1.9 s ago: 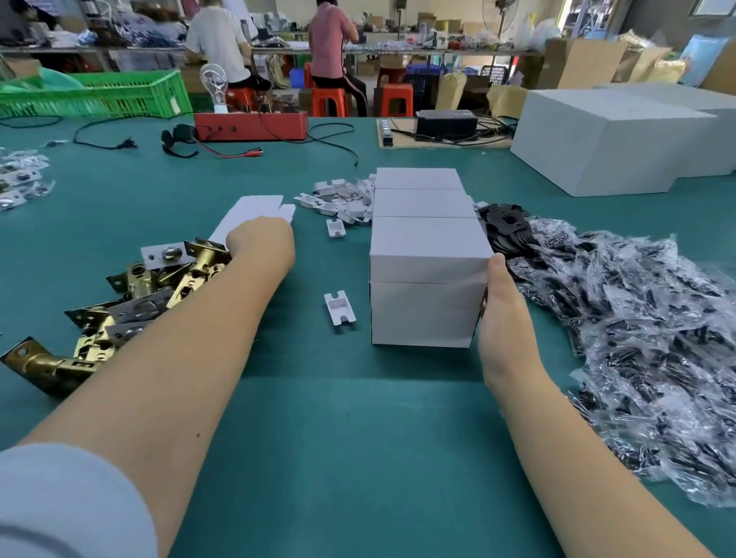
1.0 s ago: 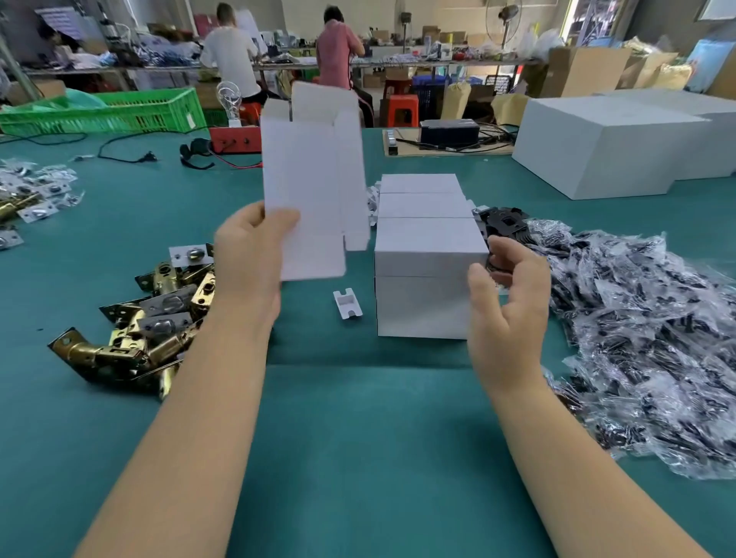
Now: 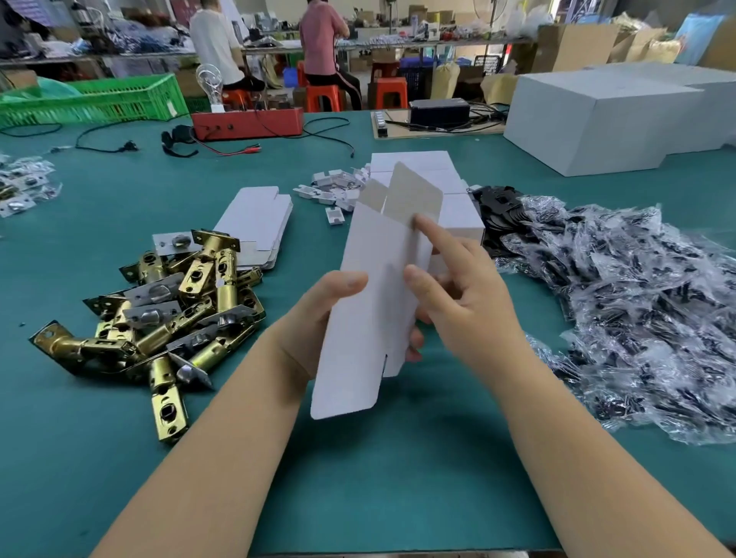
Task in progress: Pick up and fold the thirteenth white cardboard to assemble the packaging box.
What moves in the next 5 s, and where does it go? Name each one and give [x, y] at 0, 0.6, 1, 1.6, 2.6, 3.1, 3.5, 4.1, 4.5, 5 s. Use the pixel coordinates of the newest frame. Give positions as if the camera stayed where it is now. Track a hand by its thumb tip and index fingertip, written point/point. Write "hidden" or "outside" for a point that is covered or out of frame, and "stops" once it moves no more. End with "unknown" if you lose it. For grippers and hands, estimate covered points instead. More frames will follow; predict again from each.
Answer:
white cardboard box: [374, 293] [372, 312] [392, 284] [411, 285] [410, 339] [410, 354] [430, 354] [424, 261] [439, 260] [428, 263]
left hand: [377, 243]/[378, 288] [417, 304]/[432, 294] [380, 248]/[403, 256] [375, 231]/[370, 226] [370, 236]/[400, 252] [366, 272]/[383, 232] [398, 264]/[423, 251] [335, 232]/[357, 197] [349, 222]/[364, 197] [338, 215]/[367, 196]
right hand: [408, 266]/[419, 209] [415, 275]/[431, 265] [417, 251]/[420, 263] [425, 260]/[430, 202] [400, 272]/[422, 270] [388, 285]/[416, 265] [395, 281]/[432, 218] [488, 216]/[483, 235] [528, 211]/[504, 242] [511, 209]/[497, 240]

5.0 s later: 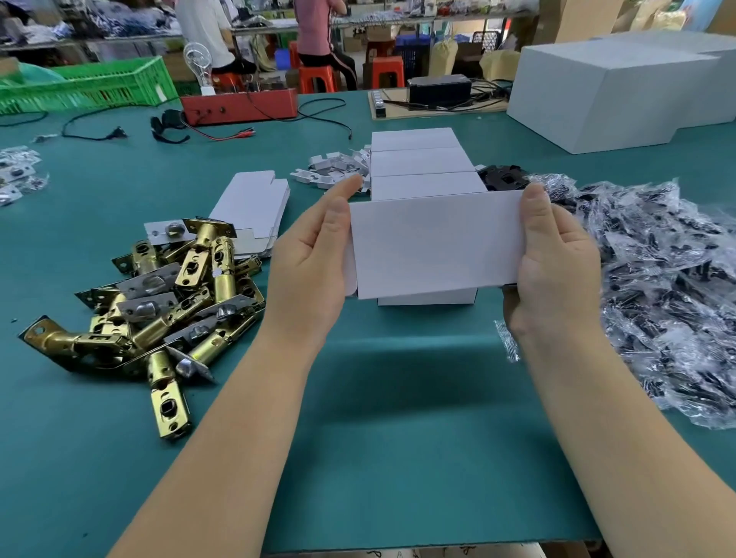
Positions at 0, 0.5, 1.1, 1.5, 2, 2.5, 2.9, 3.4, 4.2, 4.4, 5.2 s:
white cardboard box: [437, 245] [440, 251] [450, 240] [447, 241] [457, 225] [466, 260] [480, 276] [470, 270] [449, 293] [420, 295] [430, 304]
left hand: [340, 196]/[371, 174] [345, 201]/[381, 182] [370, 224]/[381, 174] [391, 220]/[362, 164] [375, 223]/[403, 231] [404, 249]/[426, 267] [365, 223]/[383, 254] [365, 227]/[385, 223] [363, 218]/[383, 213] [392, 238]/[375, 280] [429, 267]/[414, 261]
right hand: [525, 185]/[510, 219] [515, 191]/[495, 213] [538, 187]/[518, 212] [534, 187]/[516, 218] [518, 206]/[525, 155] [520, 209]/[479, 221] [526, 191]/[495, 195] [517, 189]/[492, 192] [488, 204]/[455, 246] [464, 224]/[430, 256] [463, 251]/[452, 240]

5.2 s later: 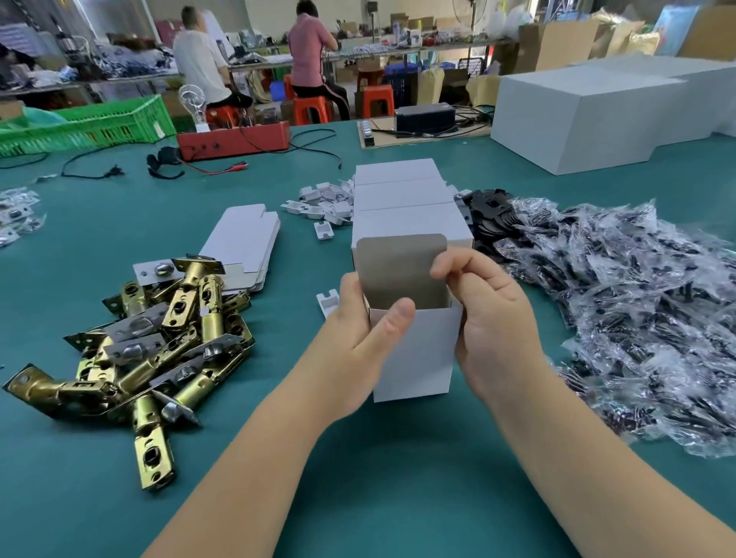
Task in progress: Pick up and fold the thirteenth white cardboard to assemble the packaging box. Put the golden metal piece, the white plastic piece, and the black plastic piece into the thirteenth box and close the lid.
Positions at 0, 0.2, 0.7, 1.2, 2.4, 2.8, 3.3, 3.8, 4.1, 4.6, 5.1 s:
white cardboard box: [412, 339] [391, 346] [390, 345] [355, 350] [361, 360] [365, 356] [364, 355] [364, 355] [366, 355] [373, 345] [379, 339]
golden metal door latch: [187, 292] [187, 292] [187, 292] [187, 292] [187, 292] [187, 292] [187, 292] [170, 280] [188, 281] [199, 275] [190, 250]
left hand: [408, 304]/[396, 296] [382, 286]/[382, 257] [383, 291]/[372, 225] [329, 270]/[356, 252] [217, 289]/[205, 273] [225, 287]/[204, 274] [235, 293]/[207, 285] [231, 282]/[205, 266] [219, 274]/[203, 265] [225, 236]/[201, 201] [186, 213]/[177, 203]
right hand: [443, 284]/[429, 277] [410, 291]/[403, 249] [386, 306]/[385, 238] [352, 358]/[360, 239] [354, 340]/[380, 322] [355, 337]/[384, 320] [357, 336]/[383, 319] [356, 336]/[387, 323] [359, 335]/[385, 321] [357, 329]/[383, 302] [355, 337]/[385, 297]

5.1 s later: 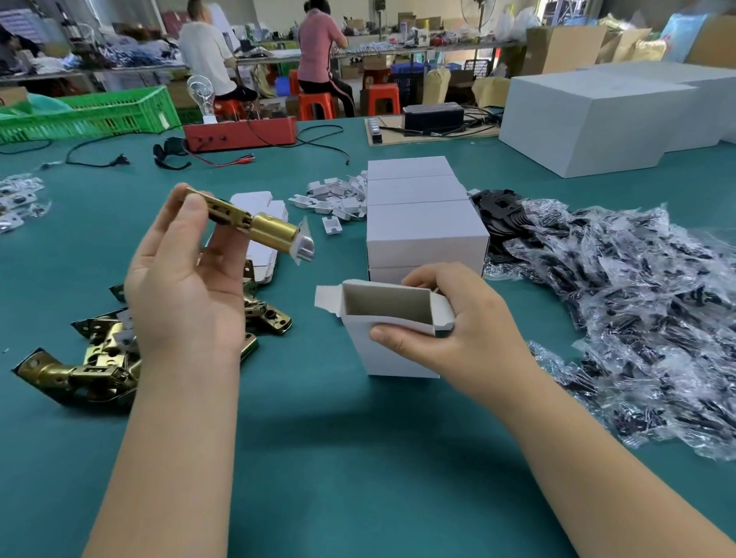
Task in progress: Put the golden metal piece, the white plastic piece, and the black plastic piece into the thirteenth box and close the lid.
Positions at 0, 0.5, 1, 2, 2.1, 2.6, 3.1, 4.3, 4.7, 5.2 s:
white cardboard box: [393, 334] [402, 338] [400, 331] [401, 331] [402, 332] [403, 338] [412, 334] [407, 327] stops
golden metal door latch: [253, 224] [388, 275] [391, 288] [393, 303] [395, 301] hidden hidden [356, 301] [355, 300] [368, 298]
white plastic piece: [332, 296] [332, 296] [332, 296] [322, 235] [350, 235] [411, 271] hidden hidden hidden hidden
left hand: [205, 200]/[196, 190] [374, 246]/[353, 229] [318, 240]/[316, 252] [332, 233]/[316, 199] [352, 241]/[326, 190] [395, 263]/[390, 213] [417, 291]/[416, 253] [422, 313]/[412, 278] [418, 308]/[411, 273] [411, 303]/[404, 269]
right hand: [371, 330]/[400, 292] [373, 324]/[403, 284] [379, 319]/[402, 288] [381, 319]/[405, 288] [381, 317]/[403, 287] [380, 320]/[401, 290] [397, 315]/[402, 282] [500, 250]/[490, 259] [501, 220]/[497, 243] [521, 210]/[508, 214]

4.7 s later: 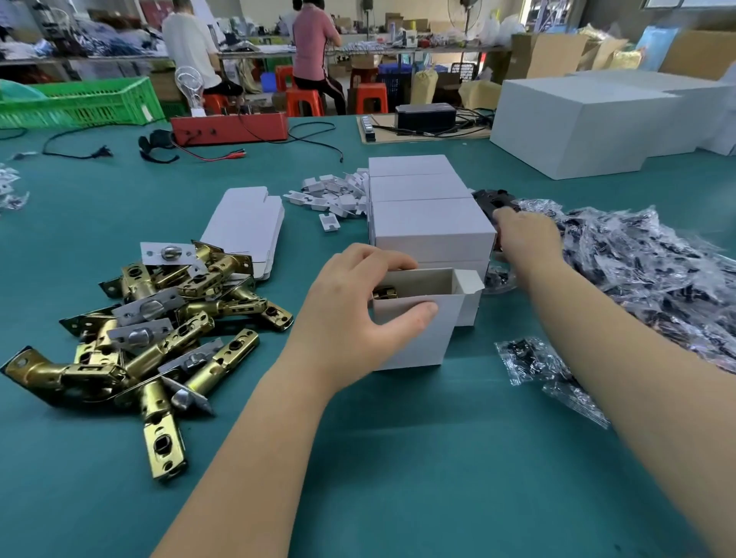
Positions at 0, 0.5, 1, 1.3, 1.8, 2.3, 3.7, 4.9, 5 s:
white cardboard box: [419, 322] [415, 321] [416, 323] [421, 325] [420, 325] [434, 343] stops
black strike plate piece: hidden [525, 235] [504, 252] [465, 256] [449, 245] [422, 280] hidden hidden hidden
small clear bag of screws: [527, 360] [527, 360] [527, 360] [527, 360] [527, 360] hidden [529, 259] hidden hidden
left hand: [430, 303]/[421, 268] [423, 298]/[413, 264] [425, 298]/[417, 263] [415, 275]/[425, 256] [442, 309]/[433, 255] [456, 314]/[447, 270] [437, 313]/[438, 258] [387, 311]/[402, 260] [381, 303]/[402, 270]
right hand: [501, 218]/[497, 241] [527, 208]/[514, 212] [517, 210]/[515, 215] [474, 268]/[469, 246] [473, 245]/[463, 208] [439, 269]/[431, 254] [517, 215]/[522, 191] [453, 260]/[445, 292] [497, 237]/[472, 265]

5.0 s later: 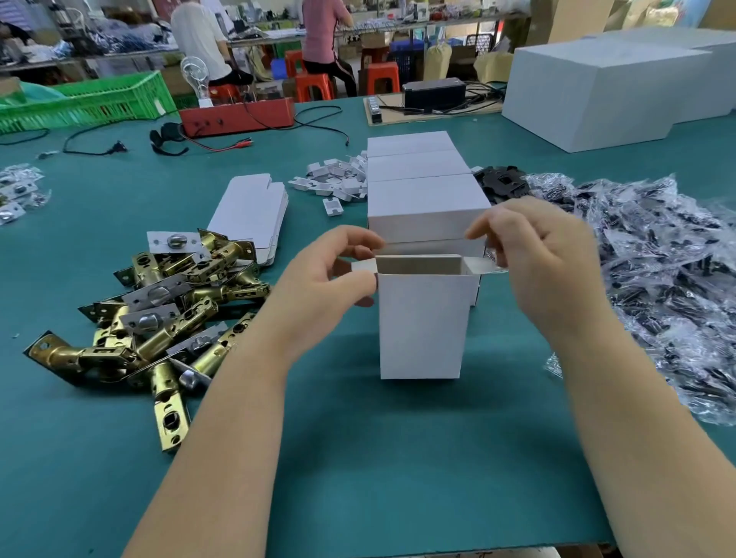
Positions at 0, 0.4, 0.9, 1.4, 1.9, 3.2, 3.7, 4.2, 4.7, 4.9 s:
white cardboard box: [422, 320] [421, 314] [424, 313] [435, 319] [431, 313] [438, 315] [430, 301] [430, 305] stops
left hand: [371, 283]/[392, 249] [371, 258]/[400, 241] [388, 265]/[388, 207] [432, 287]/[443, 262] [409, 255]/[429, 236] [415, 260]/[407, 240] [391, 245]/[392, 226] [397, 256]/[407, 236] [404, 277]/[408, 260] [397, 278]/[404, 262]
right hand: [488, 212]/[464, 242] [495, 256]/[456, 222] [456, 269]/[435, 209] [475, 267]/[435, 269] [434, 247]/[430, 233] [444, 263]/[425, 246] [423, 260]/[419, 234] [427, 252]/[419, 235] [433, 277]/[417, 244] [441, 279]/[416, 251]

